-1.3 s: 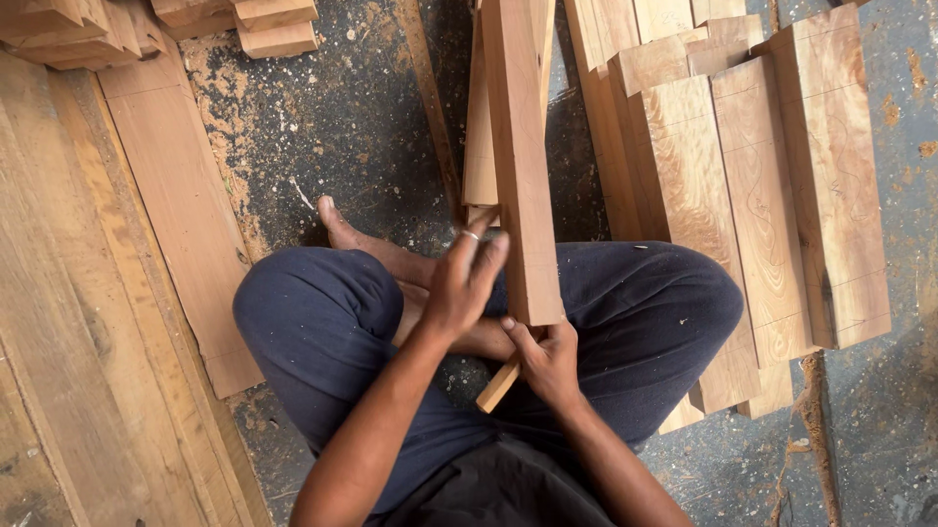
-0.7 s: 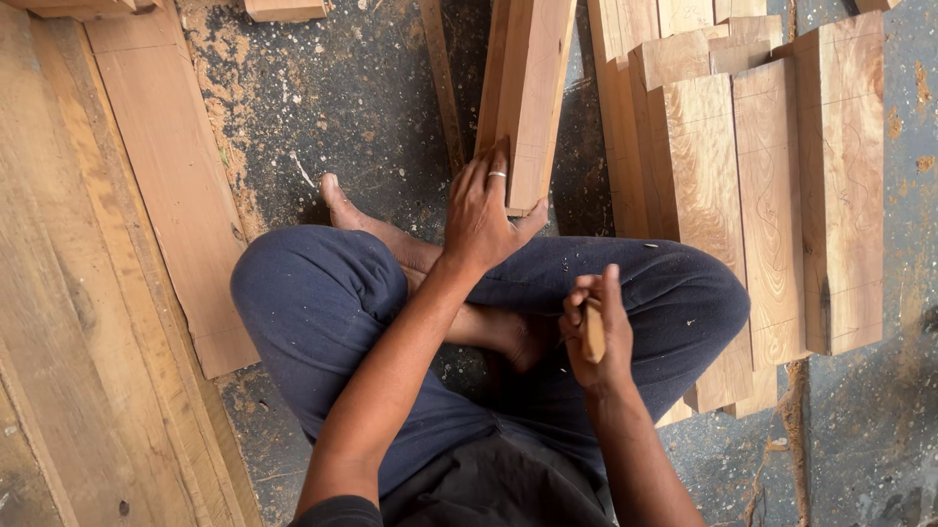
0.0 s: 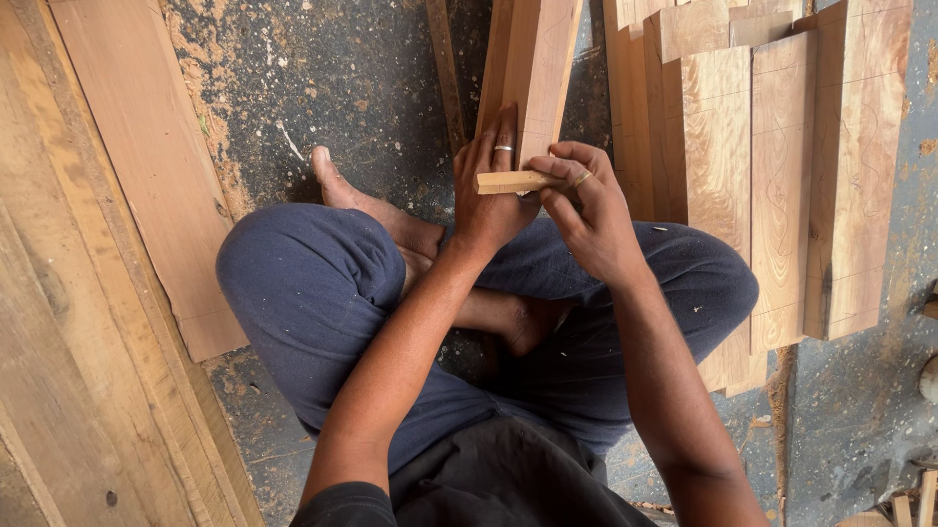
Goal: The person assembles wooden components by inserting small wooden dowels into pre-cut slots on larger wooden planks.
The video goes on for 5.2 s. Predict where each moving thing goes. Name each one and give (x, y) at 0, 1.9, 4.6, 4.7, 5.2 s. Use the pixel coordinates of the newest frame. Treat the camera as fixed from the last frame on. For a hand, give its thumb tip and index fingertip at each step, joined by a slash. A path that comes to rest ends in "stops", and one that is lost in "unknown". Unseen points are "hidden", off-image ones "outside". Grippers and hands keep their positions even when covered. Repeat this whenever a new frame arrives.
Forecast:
reddish wooden plank: (539, 59) (525, 89) (514, 101) (521, 109) (556, 143)
small wooden marking gauge: (525, 181) hidden hidden outside (601, 421)
left hand: (555, 179)/(510, 112) (533, 171)/(499, 94) (529, 146)/(486, 66) (532, 146)/(489, 73) (550, 139)/(535, 119)
right hand: (543, 193)/(539, 166) (536, 41)/(557, 46) unknown

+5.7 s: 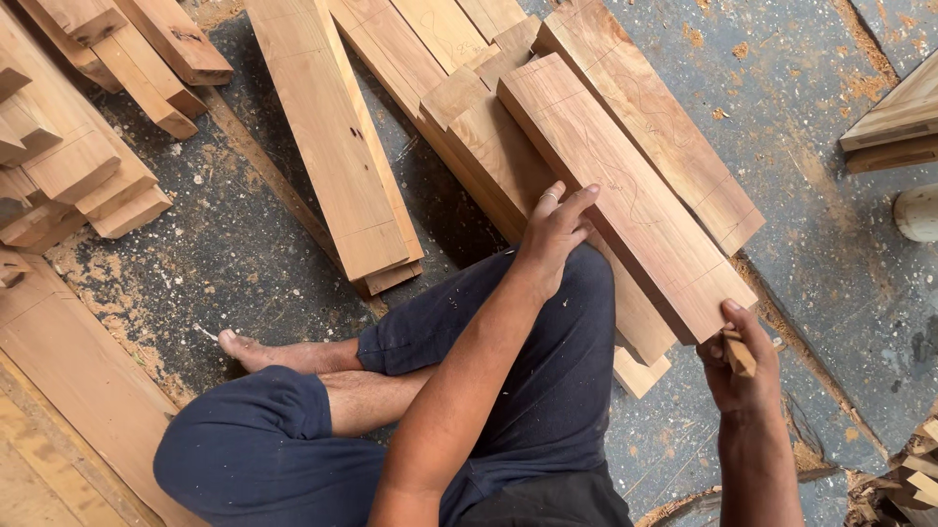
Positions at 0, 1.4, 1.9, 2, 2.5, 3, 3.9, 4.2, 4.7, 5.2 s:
reddish wooden plank: (627, 198) (598, 175) stops
small wooden marking gauge: (736, 353) (626, 330) (382, 304) (389, 298) (392, 220) (399, 209) (392, 233) (407, 211) (364, 262) (362, 266)
pale wooden plank with dark knots: (325, 124) (325, 124) (321, 144) (318, 143) (336, 151) (336, 147) (333, 171) (335, 172) (346, 174) (348, 182)
left hand: (597, 190)/(576, 189) (317, 233)/(297, 217) (345, 253)/(317, 253) (336, 253)/(306, 251) (357, 252)/(322, 244) (350, 253)/(355, 253) (419, 284)/(358, 250) (397, 280)/(349, 250) (399, 268)/(347, 238) (389, 246)/(339, 233)
right hand: (733, 306)/(728, 318) (649, 277)/(658, 252) (360, 256)/(375, 221) (361, 256)/(368, 227) (410, 202)/(399, 215) (404, 221)/(405, 217) (387, 235)/(395, 243) (421, 215)/(404, 214) (383, 266)/(376, 249) (334, 286)/(371, 257)

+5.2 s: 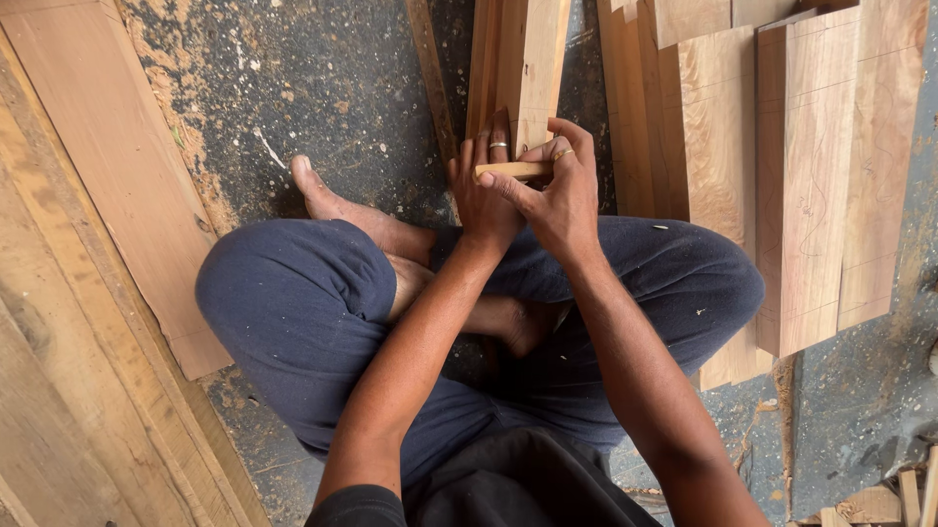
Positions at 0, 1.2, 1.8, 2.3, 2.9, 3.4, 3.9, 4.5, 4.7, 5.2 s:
small wooden marking gauge: (520, 170) (542, 90) (542, 47) (512, 79) (552, 124) (512, 154) (547, 33) (529, 80) (522, 130) (600, 92)
pale wooden plank with dark knots: (536, 51) (514, 113) (515, 106) (487, 218) (506, 212) (502, 207) (504, 162) (511, 183) (504, 202) (486, 198)
left hand: (542, 156)/(497, 110) (526, 163)/(504, 121) (511, 213)/(478, 156) (481, 430)/(433, 372) (529, 267)/(479, 193) (534, 227)/(481, 151) (517, 199)/(483, 112) (524, 209)/(487, 129) (531, 219)/(492, 143) (527, 185)/(486, 134)
right hand: (484, 178)/(529, 162) (499, 132)/(547, 118) (509, 51)/(536, 53) (481, 82)/(521, 87) (557, 125)/(565, 140) (481, 148)/(521, 155) (504, 24)/(552, 11) (495, 80)/(551, 61) (487, 126)/(538, 115) (632, 74)/(604, 69)

